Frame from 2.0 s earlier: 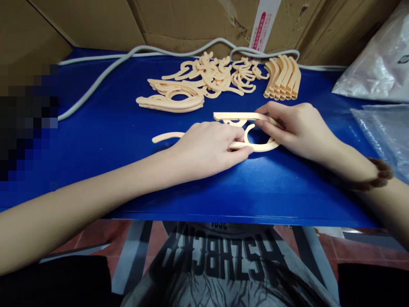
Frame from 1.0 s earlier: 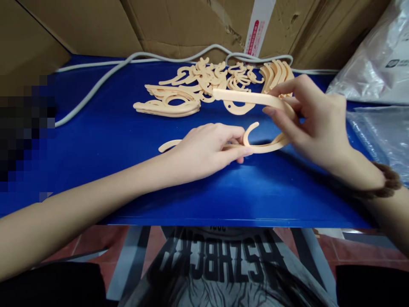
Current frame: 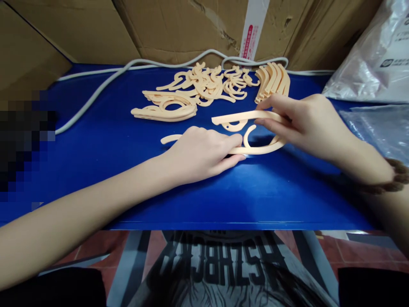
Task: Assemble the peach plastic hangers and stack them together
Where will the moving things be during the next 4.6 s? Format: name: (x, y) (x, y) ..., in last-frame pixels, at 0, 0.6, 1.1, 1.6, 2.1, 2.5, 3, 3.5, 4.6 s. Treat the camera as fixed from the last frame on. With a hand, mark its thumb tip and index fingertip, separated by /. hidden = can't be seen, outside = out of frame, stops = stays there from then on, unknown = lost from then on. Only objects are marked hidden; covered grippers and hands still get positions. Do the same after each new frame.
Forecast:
peach folding hanger: (259, 138) (273, 133) (282, 125) (284, 128) (266, 130) (252, 133) (254, 131) (265, 120) (256, 123)
left hand: (238, 154)/(225, 154) (226, 142)/(238, 155) (218, 137)/(245, 136) (247, 165)/(256, 148) (232, 158)/(252, 160) (232, 152)/(256, 148) (231, 147)/(253, 140) (230, 143)/(263, 127) (231, 144)/(251, 139)
right hand: (254, 119)/(255, 116) (268, 104)/(276, 104) (292, 82)/(298, 86) (291, 86)/(303, 80) (269, 99)/(278, 97) (245, 122)/(258, 118) (251, 150)/(252, 124) (250, 114)/(264, 93) (254, 118)/(258, 111)

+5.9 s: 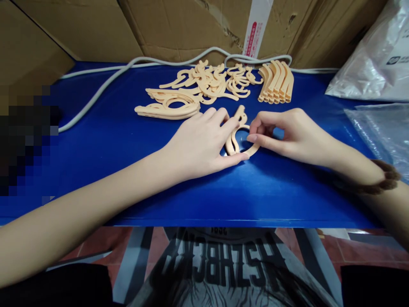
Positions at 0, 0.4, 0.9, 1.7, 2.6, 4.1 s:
peach folding hanger: (242, 136) (254, 143) (262, 148) (259, 148) (255, 153) (252, 111)
left hand: (244, 153)/(236, 128) (243, 158)/(245, 133) (245, 159)/(253, 141) (234, 142)/(246, 135) (248, 167)/(250, 132) (248, 139)/(260, 85)
right hand: (247, 140)/(251, 141) (252, 131)/(250, 126) (257, 127)/(252, 125) (254, 126)/(259, 122) (252, 122)/(246, 125) (266, 90)/(280, 125)

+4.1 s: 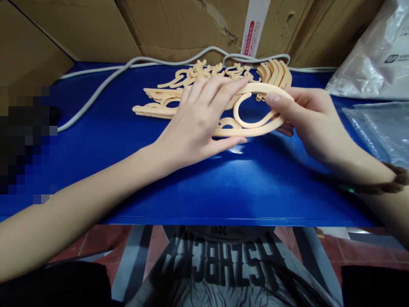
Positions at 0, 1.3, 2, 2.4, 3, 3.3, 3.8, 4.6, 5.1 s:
peach folding hanger: (248, 110) (204, 100) (175, 90) (170, 91) (162, 91) (166, 96) (168, 98) stops
left hand: (245, 138)/(256, 84) (208, 117)/(200, 84) (180, 106)/(174, 77) unknown
right hand: (261, 89)/(276, 123) (247, 133)/(243, 121) stops

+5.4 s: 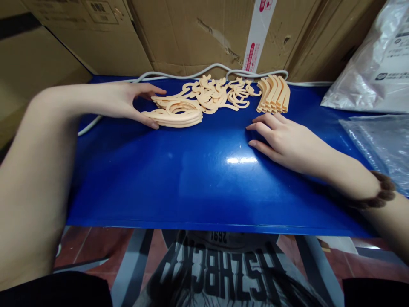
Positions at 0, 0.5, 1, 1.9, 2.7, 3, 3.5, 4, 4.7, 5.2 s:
peach folding hanger: (174, 110) (174, 110) (174, 110) (206, 116) stops
stack of folded peach hangers: (174, 119) (174, 119) (174, 119) (206, 125) stops
left hand: (163, 126)/(164, 92) (164, 126)/(164, 89) (164, 126)/(166, 91) (197, 123)/(194, 94) (195, 105)/(191, 100) (192, 92)/(185, 83) (226, 140)/(234, 128) (236, 170)/(245, 148) (238, 187)/(250, 160) (239, 188)/(251, 160)
right hand: (249, 141)/(246, 130) (248, 142)/(246, 131) (248, 142)/(246, 131) (249, 141)/(246, 131) (249, 142)/(246, 131) (249, 142)/(247, 131) (248, 142)/(246, 131) (250, 143)/(246, 133) (258, 97)/(263, 95) (249, 92)/(259, 98)

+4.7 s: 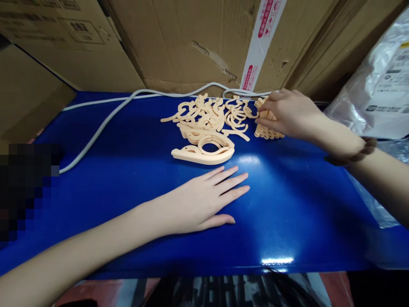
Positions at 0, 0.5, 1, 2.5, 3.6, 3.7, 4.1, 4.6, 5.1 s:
peach hanger hook: hidden (248, 111) (260, 164) (265, 208) stops
thin peach hanger extension piece: (237, 133) (237, 133) (237, 133) (268, 174) stops
curved peach hanger arm: hidden hidden hidden hidden (295, 107) (284, 131) (260, 175) (252, 200) (229, 200)
curved peach hanger arm: hidden hidden hidden hidden (301, 102) (290, 126) (270, 174) (260, 185) (287, 150)
left hand: (236, 222)/(247, 188) (237, 222)/(248, 189) (238, 217)/(258, 185) (250, 214)/(256, 195) (254, 211)/(260, 201) (254, 210)/(260, 201) (262, 192)/(235, 198) (261, 176)/(247, 188) (256, 174)/(226, 192)
right hand: (254, 119)/(259, 115) (246, 113)/(255, 118) (266, 181)/(271, 188) (291, 196)/(281, 189) (297, 115)/(296, 107) (291, 136)/(282, 125) (262, 186)/(251, 164) (257, 199)/(238, 170) (278, 157)/(271, 154)

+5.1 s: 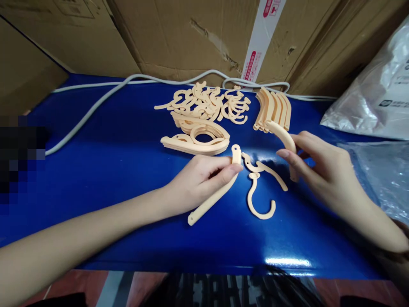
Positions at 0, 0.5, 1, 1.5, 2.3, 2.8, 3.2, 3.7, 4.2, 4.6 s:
peach hanger hook: (258, 201) (258, 201) (254, 204) (277, 216) (273, 163) (272, 161) (271, 168) (274, 166) (271, 171) (273, 169)
curved peach hanger arm: (219, 193) (235, 174) (232, 174) (232, 184) (233, 186) (237, 185) (241, 187) (245, 189) (243, 197) (240, 194)
curved peach hanger arm: (287, 141) (264, 152) (259, 159) stops
left hand: (250, 165)/(216, 185) (243, 183)/(229, 189) (233, 177)/(216, 181) (241, 188)/(229, 178) (245, 192)/(244, 178) (247, 196)/(247, 176) (247, 197)/(255, 175) (252, 201)/(261, 174) (253, 207)/(269, 189) (251, 200)/(267, 187)
right hand: (278, 150)/(270, 148) (265, 158)/(256, 146) (261, 191)/(248, 184) (257, 193)/(254, 193) (260, 178)/(259, 144) (262, 177)/(256, 136) (262, 184)/(259, 152) (264, 179)/(266, 155) (260, 187)/(250, 156) (260, 186)/(255, 157)

